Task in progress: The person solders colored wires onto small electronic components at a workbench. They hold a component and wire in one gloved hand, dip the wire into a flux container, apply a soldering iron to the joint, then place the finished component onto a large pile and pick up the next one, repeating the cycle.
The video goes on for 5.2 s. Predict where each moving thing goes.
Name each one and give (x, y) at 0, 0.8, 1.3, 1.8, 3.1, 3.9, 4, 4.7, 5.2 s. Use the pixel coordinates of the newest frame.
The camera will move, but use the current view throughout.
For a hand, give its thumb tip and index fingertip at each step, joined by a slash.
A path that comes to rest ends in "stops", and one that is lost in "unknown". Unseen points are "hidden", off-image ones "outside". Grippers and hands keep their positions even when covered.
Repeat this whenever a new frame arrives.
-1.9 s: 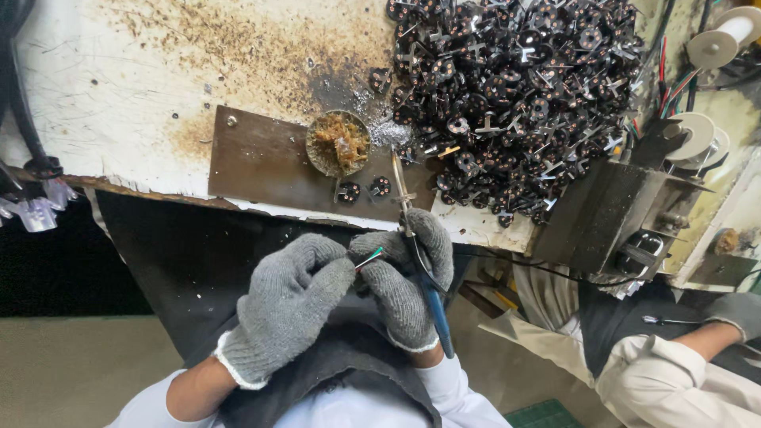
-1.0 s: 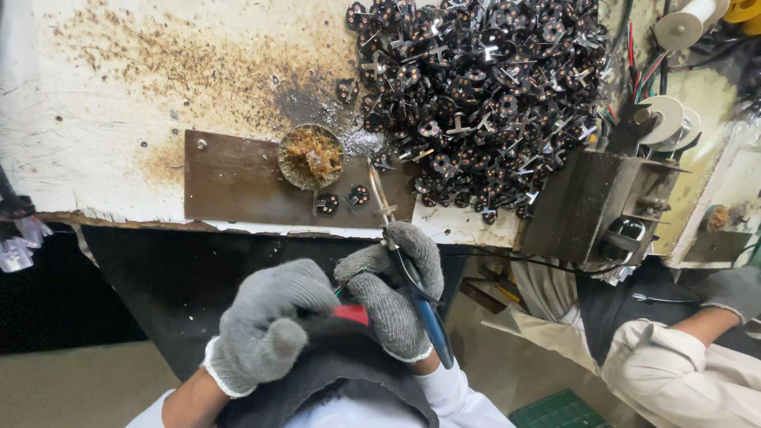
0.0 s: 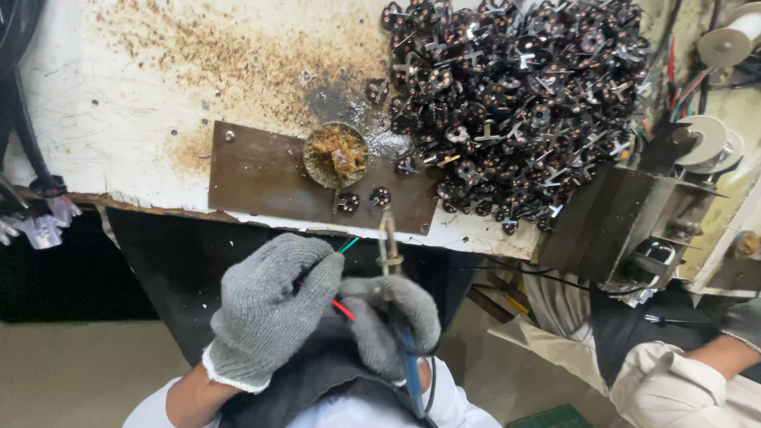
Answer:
soldering iron with blue handle: (398, 311) (378, 246) (429, 277) (416, 301) (442, 298) (421, 292) (421, 285) (419, 289) (497, 278)
cable with red and green wires: (323, 271) (295, 233) (308, 244) (316, 244) (328, 245) (324, 244) (322, 242) stops
small round black component: (347, 203) (346, 206) (338, 216) stops
left hand: (335, 263)/(330, 253) (307, 223)/(304, 209) (328, 240)/(323, 228) (336, 244)/(325, 228) (341, 243)/(325, 235) (343, 238)/(326, 230) stops
right hand: (356, 299)/(394, 271) (349, 232)/(365, 221) (377, 281)/(392, 252) (383, 289)/(386, 275) (407, 277)/(413, 263) (385, 283)/(389, 256) (387, 285)/(387, 256) (380, 284)/(385, 261) (470, 282)/(448, 260)

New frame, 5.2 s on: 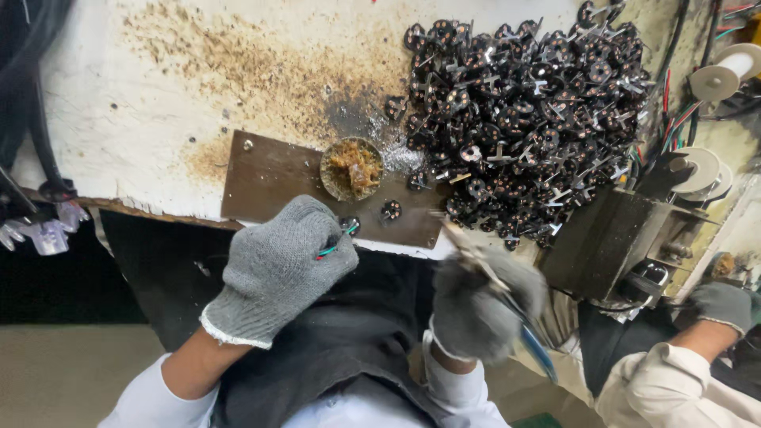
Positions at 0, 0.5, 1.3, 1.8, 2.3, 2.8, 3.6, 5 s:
soldering iron with blue handle: (504, 295) (443, 281) (426, 285) (406, 306) (434, 288) (435, 253) (376, 279) (414, 306)
cable with red and green wires: (327, 250) (332, 246) (330, 260) (357, 283) (349, 277) (316, 221) (326, 244) (327, 248)
small round black component: (350, 225) (349, 224) (345, 229) (368, 252) (359, 248) (347, 213) (357, 240) (341, 228)
left hand: (350, 245)/(330, 241) (343, 241)/(327, 245) (339, 288)/(335, 263) (347, 305)/(359, 283) (356, 296)/(351, 278) (336, 210)/(329, 209) (338, 240)/(334, 233) (348, 246)/(330, 242)
right hand: (479, 298)/(456, 276) (407, 269)/(394, 245) (387, 282)/(376, 273) (365, 292)/(393, 282) (380, 284)/(434, 255) (393, 235)/(436, 225) (332, 247)/(360, 232) (388, 286)/(391, 270)

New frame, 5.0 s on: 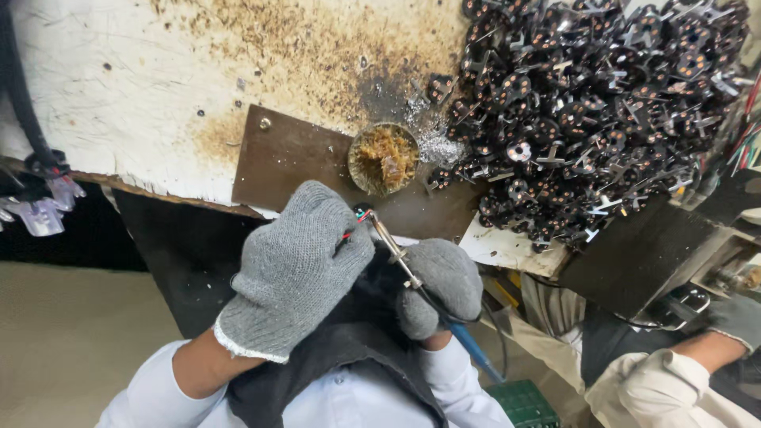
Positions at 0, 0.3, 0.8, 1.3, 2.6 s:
soldering iron with blue handle: (430, 300) (410, 303) (420, 297) (448, 292) (491, 258)
right hand: (406, 277)/(409, 258) (396, 305)/(401, 272) (388, 292)/(397, 263) (407, 266)/(405, 260) (457, 238)/(449, 231)

